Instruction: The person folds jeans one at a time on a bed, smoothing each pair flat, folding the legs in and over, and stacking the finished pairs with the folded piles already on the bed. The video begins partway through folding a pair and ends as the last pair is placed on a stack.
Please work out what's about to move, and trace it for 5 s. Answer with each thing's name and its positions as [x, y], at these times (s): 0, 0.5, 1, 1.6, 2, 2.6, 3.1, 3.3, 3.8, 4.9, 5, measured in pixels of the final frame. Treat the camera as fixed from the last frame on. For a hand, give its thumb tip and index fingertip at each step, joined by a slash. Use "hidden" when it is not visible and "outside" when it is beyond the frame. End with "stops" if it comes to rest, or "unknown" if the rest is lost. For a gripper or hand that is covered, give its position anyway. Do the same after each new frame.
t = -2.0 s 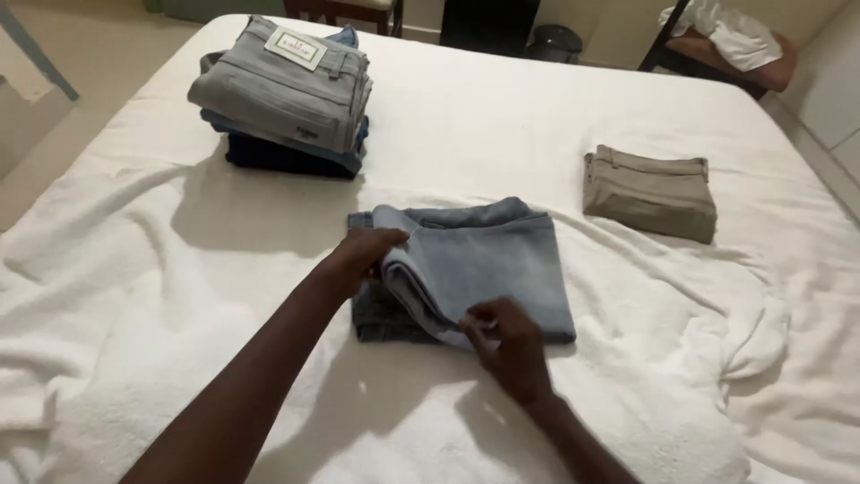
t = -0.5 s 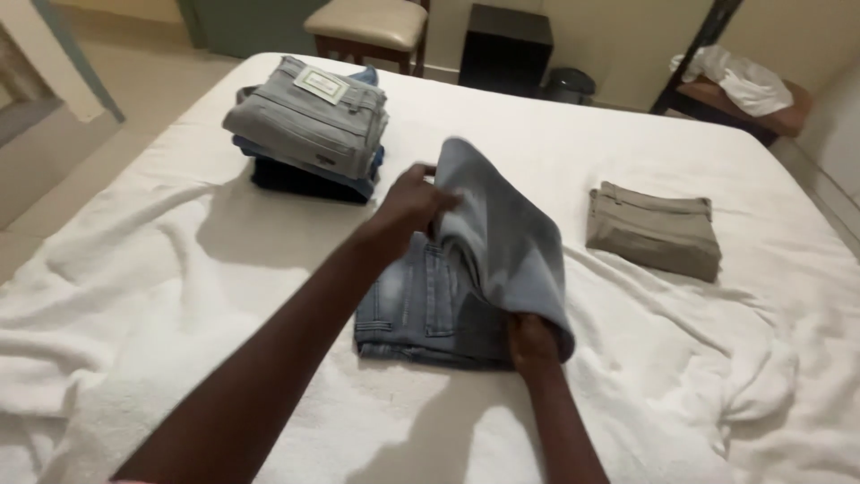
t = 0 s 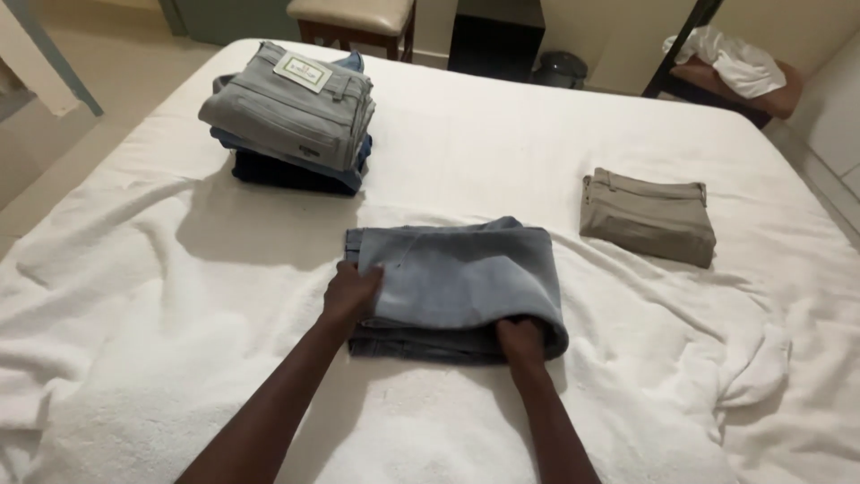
faded blue-gray jeans: [454, 288] [453, 291] [460, 289] [462, 280] [469, 279] [468, 288] [460, 293] [461, 286] [464, 294] [445, 302] [450, 271]
left hand: [380, 270]/[357, 271] [369, 280]/[346, 263] [438, 281]/[423, 237] [423, 259]/[346, 223] [401, 234]/[391, 236] [321, 324]/[375, 298] [442, 283]/[425, 239] [425, 257]/[386, 218] [411, 292]/[351, 265] [405, 211]/[414, 226] [406, 163]/[420, 182]
right hand: [500, 319]/[507, 318] [539, 318]/[530, 333] [457, 293]/[464, 261] [528, 262]/[555, 229] [548, 245]/[548, 252] [609, 329]/[591, 317] [488, 289]/[495, 256] [499, 265]/[513, 234] [533, 260]/[582, 249] [487, 237]/[478, 253] [521, 214]/[500, 209]

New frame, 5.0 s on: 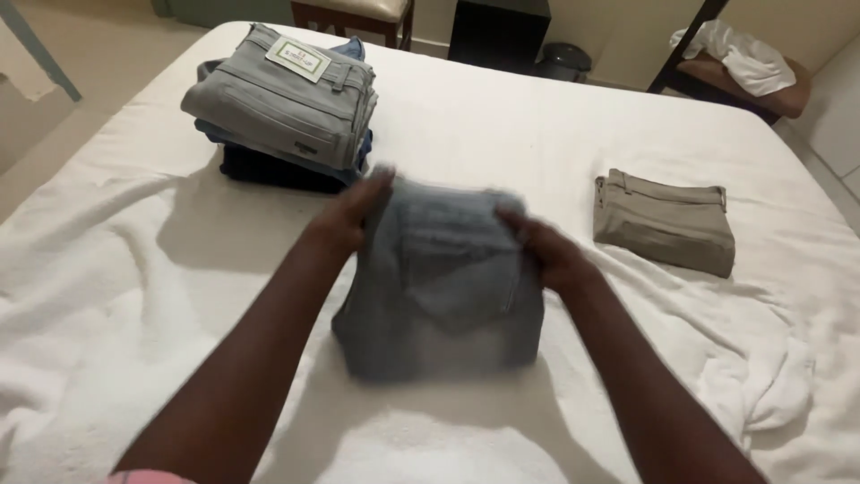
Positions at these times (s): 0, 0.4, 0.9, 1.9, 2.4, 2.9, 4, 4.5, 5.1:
faded blue-gray jeans: [443, 280] [486, 231] [460, 304] [449, 306] [444, 307] [446, 308] [609, 240] [682, 214] [678, 201]
left hand: [393, 165]/[410, 185] [412, 234]/[393, 251] [400, 277]/[387, 320] [431, 291]/[415, 255] [434, 291]/[374, 247] [432, 286]/[376, 264] [581, 235]/[536, 222] [656, 204]/[634, 179] [607, 220]/[616, 174]
right hand: [518, 218]/[496, 212] [562, 267]/[545, 264] [501, 290]/[522, 331] [439, 288]/[448, 255] [444, 285]/[453, 255] [474, 269]/[513, 262] [668, 238]/[657, 249] [737, 209]/[735, 217] [656, 222]/[691, 197]

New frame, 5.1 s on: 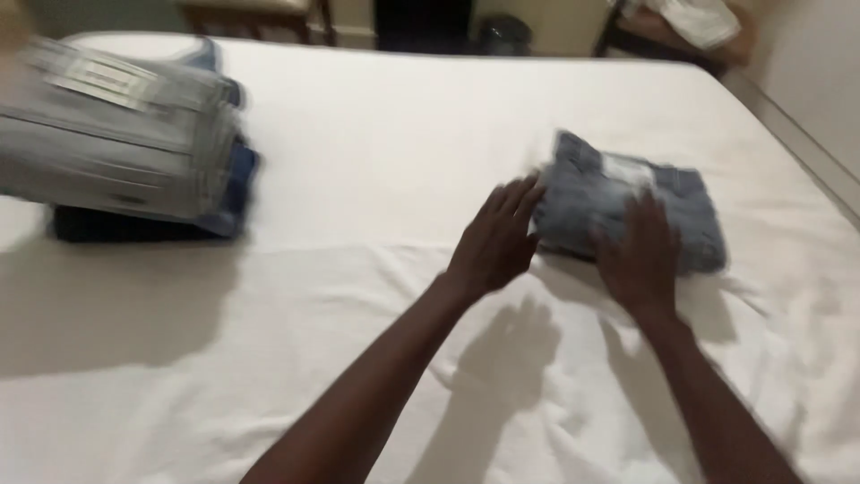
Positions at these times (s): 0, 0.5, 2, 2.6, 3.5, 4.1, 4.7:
light gray jeans: [114, 129] [145, 128] [366, 339] [360, 355] [301, 344] [288, 351] [293, 367]
left hand: [536, 238]/[539, 185] [154, 162]/[144, 228] [395, 365]/[309, 311] [373, 341]/[348, 337] [44, 314]/[32, 301] [120, 333]/[69, 298] [294, 361]/[267, 307]
right hand: [595, 231]/[632, 196] [405, 350]/[405, 315] [429, 334]/[421, 336] [403, 351]/[403, 334] [522, 286]/[536, 311] [439, 342]/[459, 302] [346, 425]/[363, 351]

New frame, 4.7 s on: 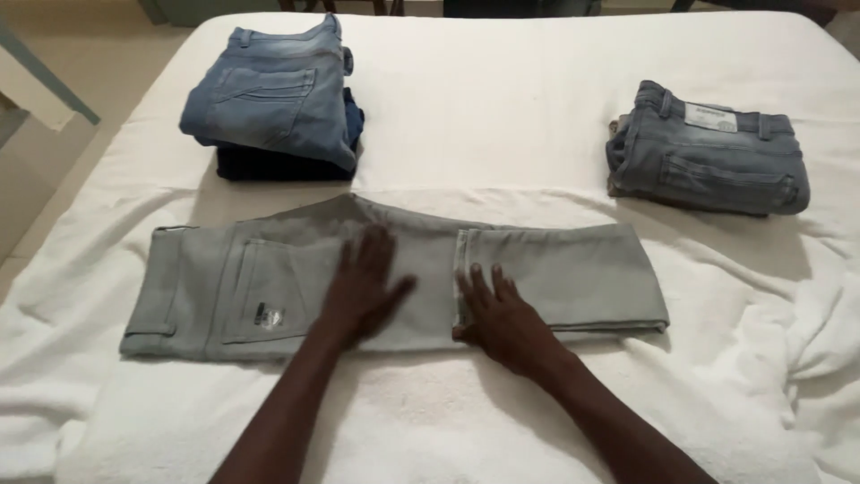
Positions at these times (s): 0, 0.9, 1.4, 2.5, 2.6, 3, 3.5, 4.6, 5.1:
light gray jeans: [403, 285] [436, 277] [435, 287] [444, 288] [449, 295] [425, 281] [447, 290] [423, 281] [422, 281]
left hand: [410, 276]/[383, 232] [383, 262]/[349, 225] [506, 298]/[494, 254] [633, 305]/[629, 260] [630, 306]/[624, 261] [512, 278]/[509, 236] [433, 275]/[421, 233] [468, 268]/[452, 227] [307, 257]/[303, 219]
right hand: [454, 331]/[466, 273] outside [515, 293]/[517, 275] [784, 257]/[807, 222] [755, 253]/[783, 210] [510, 278]/[520, 235] [562, 275]/[571, 235] [481, 270]/[496, 228] [311, 256]/[340, 216]

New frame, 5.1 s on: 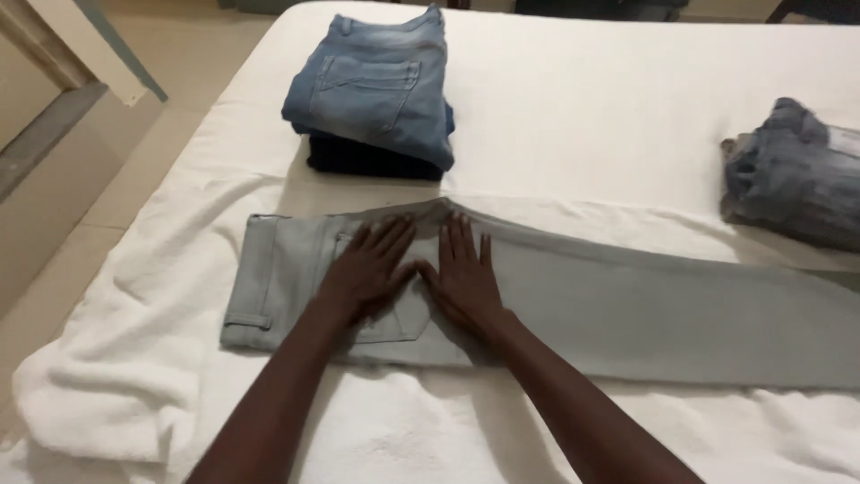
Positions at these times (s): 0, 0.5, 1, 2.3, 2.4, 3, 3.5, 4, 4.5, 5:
light gray jeans: [524, 302] [513, 302] [555, 305] [550, 319] [564, 313] [487, 305] [481, 305] [489, 301] [482, 305] [481, 308]
left hand: [412, 266]/[408, 226] [378, 253]/[369, 210] [546, 284]/[519, 240] outside/[846, 346] [858, 345]/[830, 328] [635, 293]/[621, 288] [637, 302]/[600, 278] [704, 329]/[685, 278] [683, 325]/[644, 269] [645, 320]/[600, 270]
right hand: [417, 265]/[445, 226] [481, 250]/[495, 211] [736, 306]/[751, 262] outside outside [715, 362]/[726, 308] [731, 386]/[736, 314] [711, 331]/[724, 285] [763, 308]/[789, 277] [758, 322]/[788, 324]

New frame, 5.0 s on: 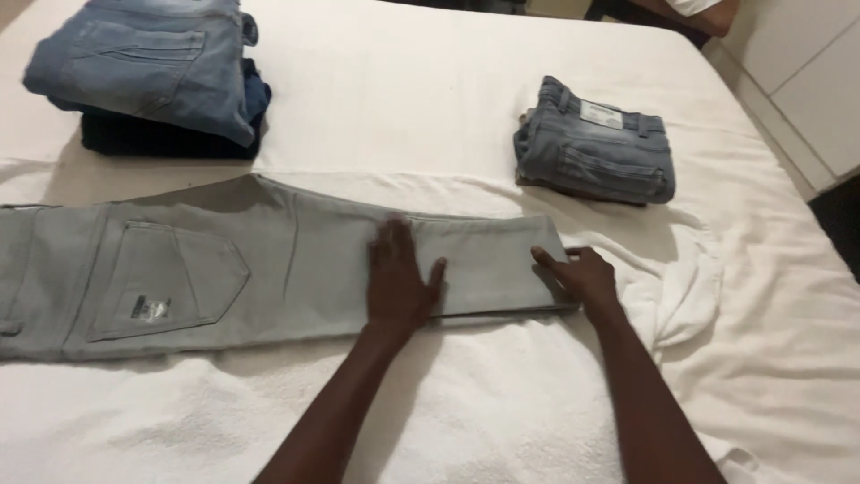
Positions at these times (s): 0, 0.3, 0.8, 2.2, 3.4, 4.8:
light gray jeans: [293, 269] [296, 261] [393, 254] [319, 275] [293, 275] [359, 254]
left hand: [442, 261]/[403, 221] [458, 262]/[427, 221] [547, 250]/[529, 230] [312, 254]/[306, 246] [271, 282]/[265, 234] [335, 267]/[325, 225]
right hand: [537, 253]/[568, 253] [548, 251]/[553, 251] [634, 218]/[686, 197] [387, 337]/[368, 266] [327, 262]/[354, 216] [367, 259]/[390, 215]

